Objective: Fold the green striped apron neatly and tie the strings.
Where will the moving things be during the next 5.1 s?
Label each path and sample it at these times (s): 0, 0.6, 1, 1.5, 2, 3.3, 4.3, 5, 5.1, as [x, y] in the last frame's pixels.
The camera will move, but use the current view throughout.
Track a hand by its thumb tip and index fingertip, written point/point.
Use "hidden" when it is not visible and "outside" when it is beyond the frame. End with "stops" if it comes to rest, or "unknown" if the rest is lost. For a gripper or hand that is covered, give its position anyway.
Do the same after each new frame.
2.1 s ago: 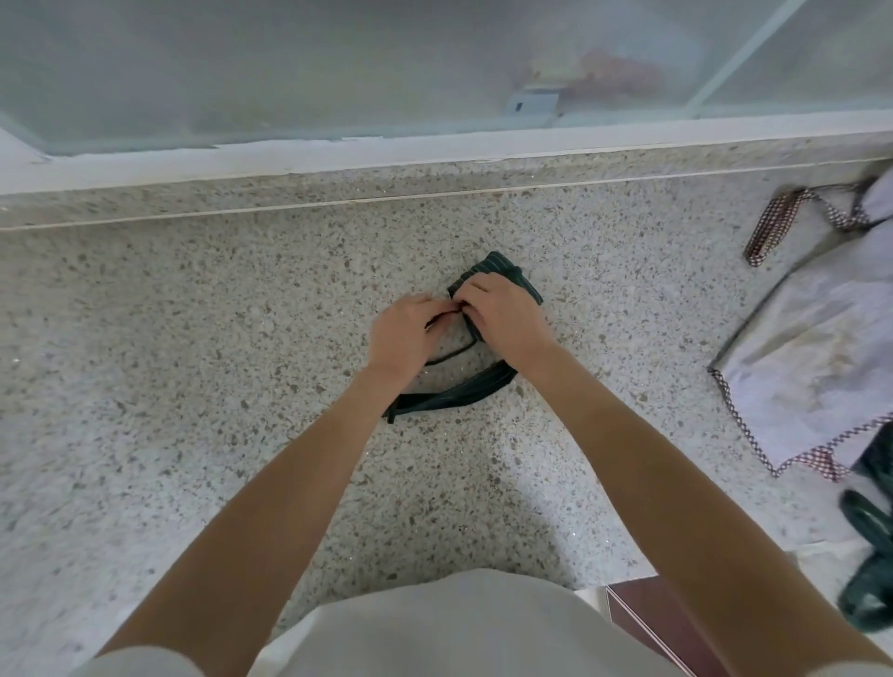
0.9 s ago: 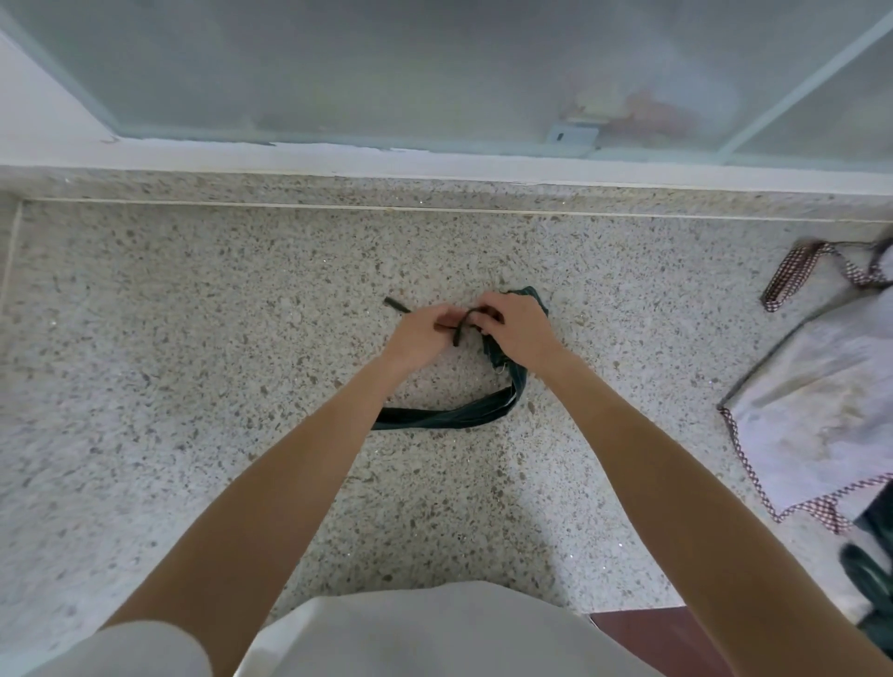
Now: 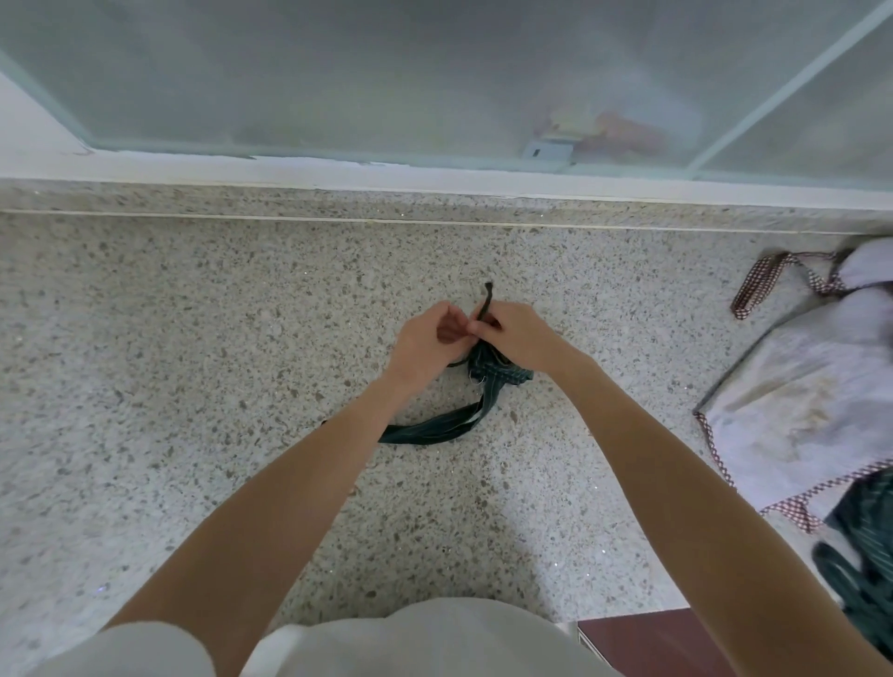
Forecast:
folded green striped apron: [495, 366] [490, 362] [483, 364] [462, 350] [462, 367] [524, 585] outside outside outside
left hand: [474, 340]/[467, 329] [479, 337]/[483, 323] [464, 340]/[466, 333] [418, 338]/[406, 341] [405, 349]/[400, 342] [664, 673]/[654, 651] unknown
right hand: [471, 323]/[474, 332] [490, 332]/[489, 325] [478, 333]/[472, 332] [461, 356]/[458, 354] [485, 367]/[487, 351] outside unknown

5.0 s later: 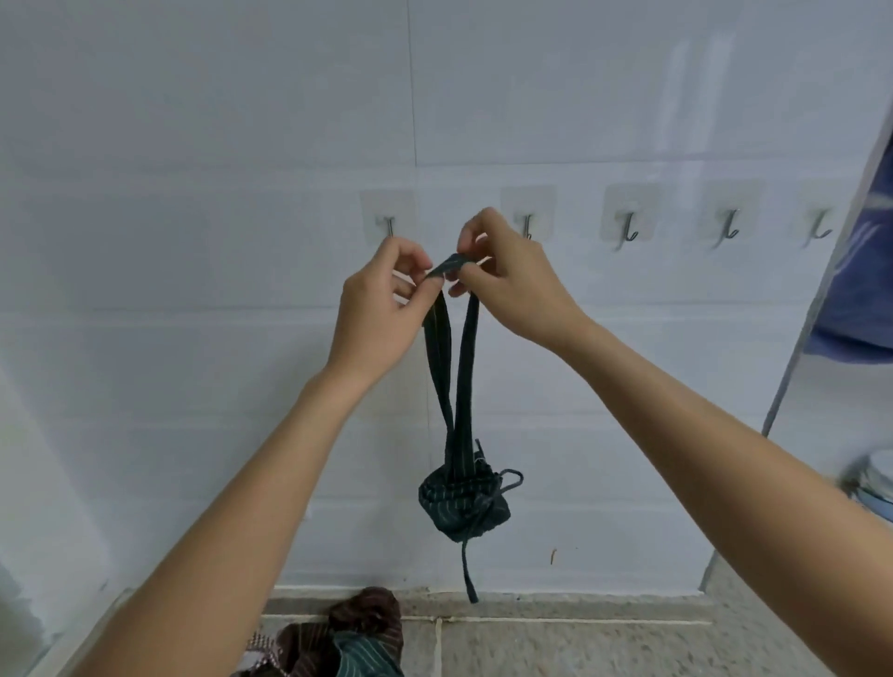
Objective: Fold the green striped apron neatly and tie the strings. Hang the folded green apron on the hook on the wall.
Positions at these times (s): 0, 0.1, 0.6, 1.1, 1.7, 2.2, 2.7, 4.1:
folded green striped apron: [463, 498] [465, 483] [467, 460] [527, 460] [515, 470] [521, 467] [511, 488] [507, 477]
left hand: [436, 276]/[426, 267] [430, 258]/[422, 254] [485, 240]/[495, 233] [489, 229]/[504, 225] [512, 269]/[510, 260] [509, 443]/[509, 422] [507, 482]/[491, 446] outside
right hand: [464, 266]/[463, 254] [449, 255]/[453, 233] [523, 228]/[518, 226] [538, 223]/[529, 224] [535, 271]/[546, 282] [507, 478]/[544, 447] [529, 474]/[526, 453] outside

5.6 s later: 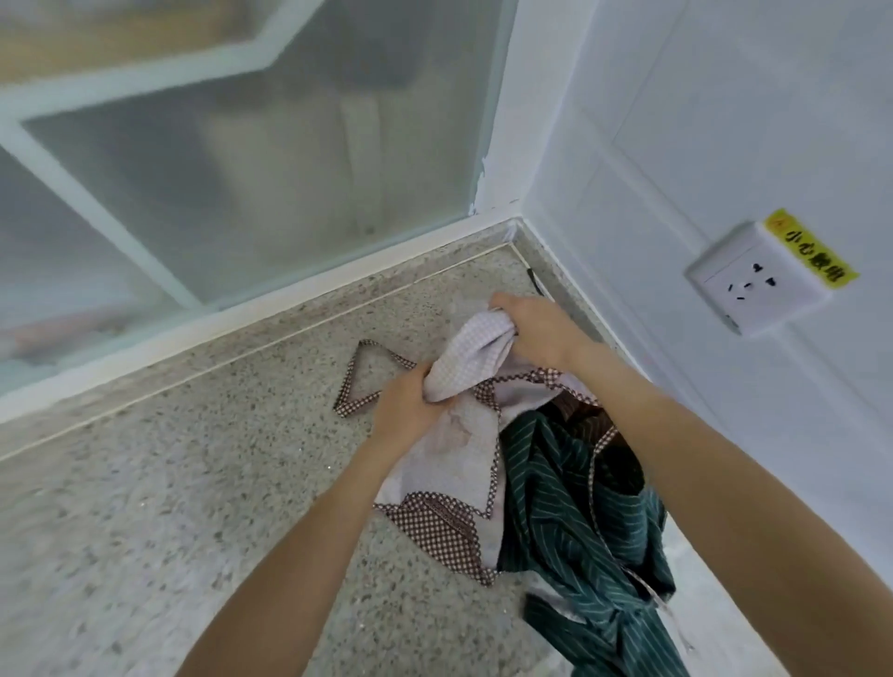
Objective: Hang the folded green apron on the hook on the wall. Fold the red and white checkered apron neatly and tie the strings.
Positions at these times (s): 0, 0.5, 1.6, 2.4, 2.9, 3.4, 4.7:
left hand: [464, 392]/[440, 356] [333, 588]/[336, 537] outside outside outside outside outside
right hand: [498, 343]/[490, 317] [454, 639]/[428, 518] outside outside outside outside outside

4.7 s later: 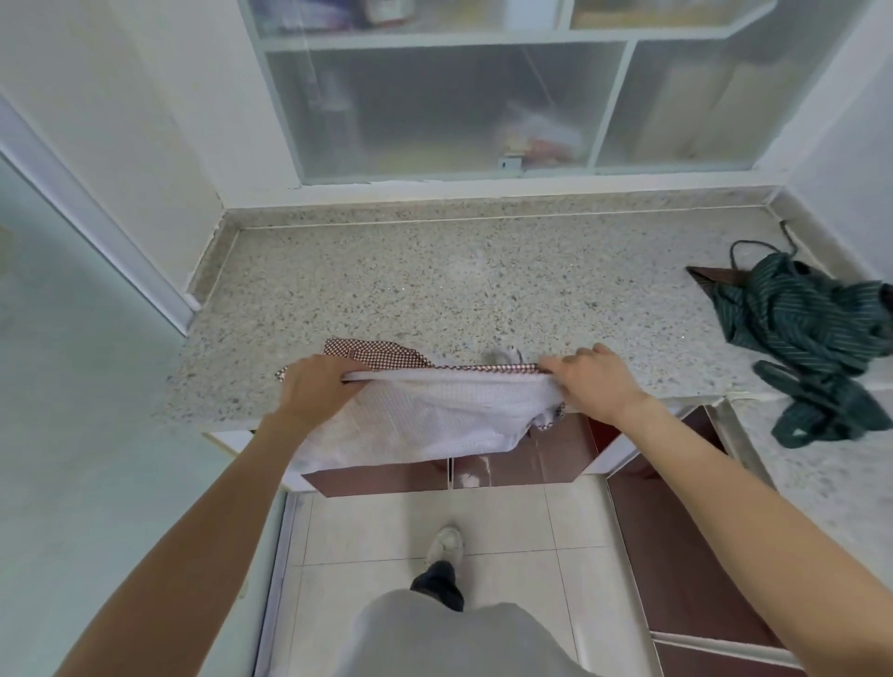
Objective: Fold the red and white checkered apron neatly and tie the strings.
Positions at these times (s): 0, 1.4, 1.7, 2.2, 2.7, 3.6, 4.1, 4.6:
red and white checkered apron: [426, 408] [439, 312] [447, 295] [435, 296] [418, 293] [428, 279] [434, 274] [427, 283]
left hand: [362, 372]/[366, 362] [334, 231]/[333, 231] [357, 216]/[354, 216] [383, 235]/[366, 227] [380, 238]/[362, 224] [518, 329]/[517, 287] [536, 294]/[542, 272] [540, 328]/[551, 312]
right hand: [564, 378]/[547, 360] [537, 202]/[536, 202] [530, 197]/[529, 197] [498, 237]/[506, 223] [456, 247]/[479, 229] [624, 308]/[611, 298] [573, 358]/[555, 351] [570, 307]/[578, 308]

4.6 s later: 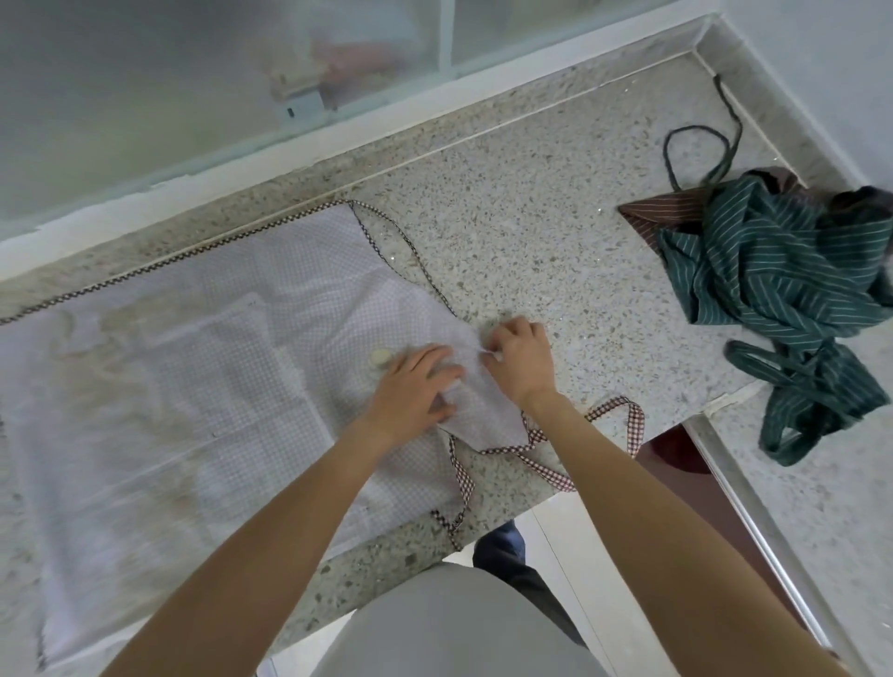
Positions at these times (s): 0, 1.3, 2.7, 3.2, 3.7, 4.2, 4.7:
red and white checkered apron: [251, 405] [289, 374] [304, 393] [260, 434] [283, 456] [298, 501] [310, 525]
left hand: [454, 403]/[461, 365] [480, 316]/[481, 304] [355, 563]/[354, 555] [396, 580]/[390, 534] [397, 608]/[374, 609] outside outside
right hand: [485, 348]/[495, 338] [591, 371]/[590, 371] [441, 535]/[453, 523] [460, 541]/[453, 540] [513, 517]/[501, 516] [520, 524]/[516, 519] [541, 534]/[525, 530]

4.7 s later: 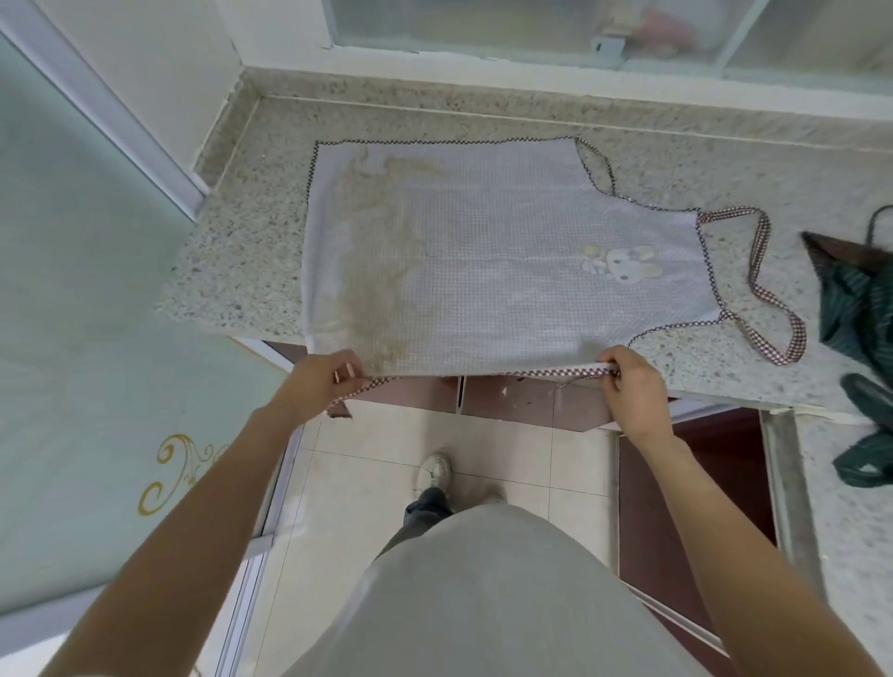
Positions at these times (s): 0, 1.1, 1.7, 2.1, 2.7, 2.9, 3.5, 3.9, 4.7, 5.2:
red and white checkered apron: [481, 258] [471, 220] [463, 211] [457, 212] [454, 182] [451, 184] [448, 186] [454, 185] [477, 192] [492, 171]
left hand: [363, 381]/[359, 379] [293, 159]/[299, 160] [329, 152]/[329, 153] [331, 148]/[325, 153] [330, 248]/[304, 239] [314, 265]/[300, 261] [286, 270]/[287, 259] [408, 233]/[416, 224] [524, 245]/[527, 222] [622, 217]/[630, 203]
right hand: [612, 377]/[604, 364] [628, 158]/[629, 161] [576, 132]/[580, 137] [571, 137]/[580, 143] [380, 245]/[375, 234] [370, 260]/[370, 244] [366, 262]/[362, 236] [472, 238]/[476, 229] [701, 149]/[698, 153] [657, 235]/[669, 233]

